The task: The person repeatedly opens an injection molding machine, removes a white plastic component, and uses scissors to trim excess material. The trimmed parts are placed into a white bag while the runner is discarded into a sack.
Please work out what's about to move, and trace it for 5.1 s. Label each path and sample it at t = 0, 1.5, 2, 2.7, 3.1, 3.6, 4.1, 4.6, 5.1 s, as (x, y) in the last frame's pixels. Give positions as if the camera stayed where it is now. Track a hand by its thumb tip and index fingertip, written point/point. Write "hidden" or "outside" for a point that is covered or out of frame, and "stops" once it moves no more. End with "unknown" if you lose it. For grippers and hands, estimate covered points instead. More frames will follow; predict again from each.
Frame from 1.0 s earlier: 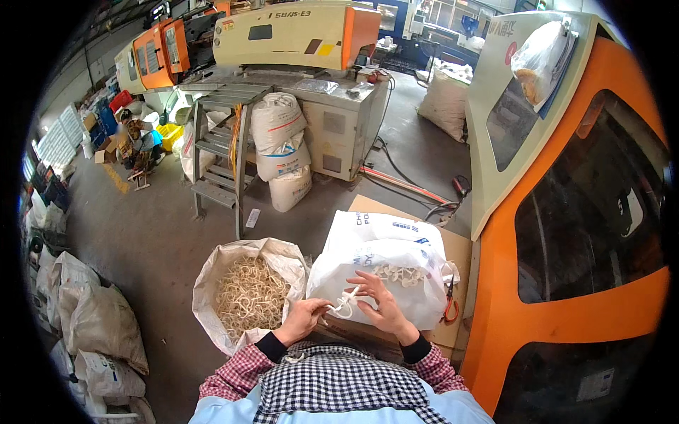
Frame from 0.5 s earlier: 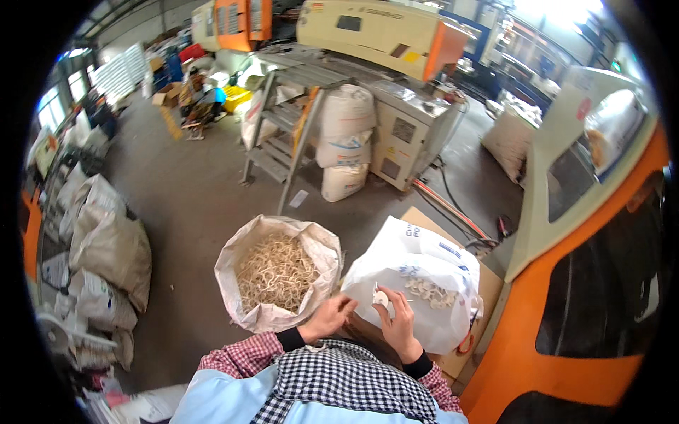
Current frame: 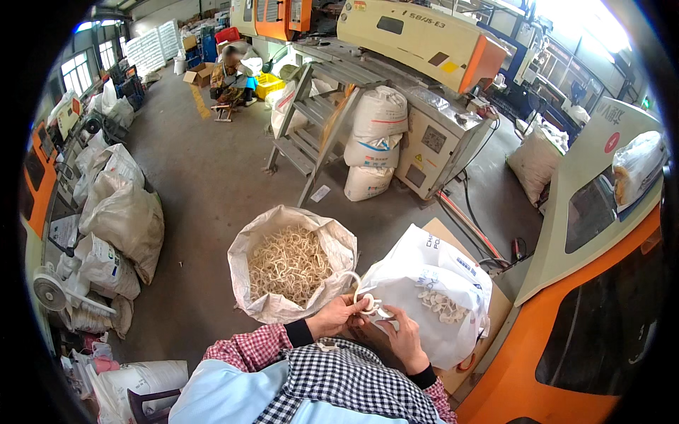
white curved plastic runner: (361, 294) (379, 307) (395, 300) (382, 308) (373, 306) (369, 302) (317, 287) hidden hidden
small white molded plastic part: (382, 313) (391, 327) hidden hidden hidden hidden hidden hidden hidden
small white molded plastic part: (369, 304) (381, 314) (393, 315) (379, 325) (375, 329) (378, 328) hidden hidden hidden
left hand: (364, 299)/(371, 303) (377, 311)/(380, 312) (389, 317)/(394, 310) (376, 320)/(377, 322) (365, 312)/(367, 311) (366, 317)/(367, 314) (318, 295)/(321, 297) (255, 283)/(255, 285) (301, 325)/(295, 327)
right hand: (387, 317)/(388, 308) (396, 331)/(400, 325) (431, 295)/(421, 304) (383, 330)/(385, 318) (379, 321)/(379, 324) (383, 324)/(378, 333) (438, 294)/(431, 294) (412, 315)/(407, 315) (388, 356)/(389, 355)

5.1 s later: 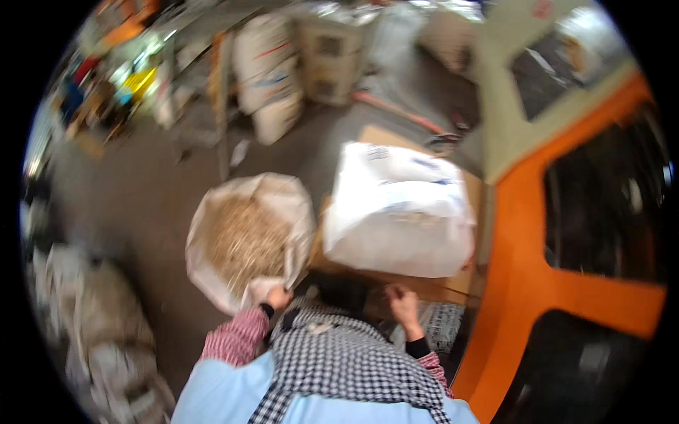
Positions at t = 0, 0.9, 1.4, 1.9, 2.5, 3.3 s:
orange sliding machine door with windows: (578, 295) (578, 295) (578, 366) (618, 230) (599, 129) (564, 104)
left hand: (293, 297)/(288, 301) outside outside (504, 402)/(515, 400) (546, 323)/(542, 321) (542, 304)/(538, 302)
right hand: (389, 289)/(389, 287) (406, 393)/(402, 392) (416, 385)/(410, 386) (432, 364)/(423, 368) (566, 386)/(569, 382) (596, 365)/(595, 360)

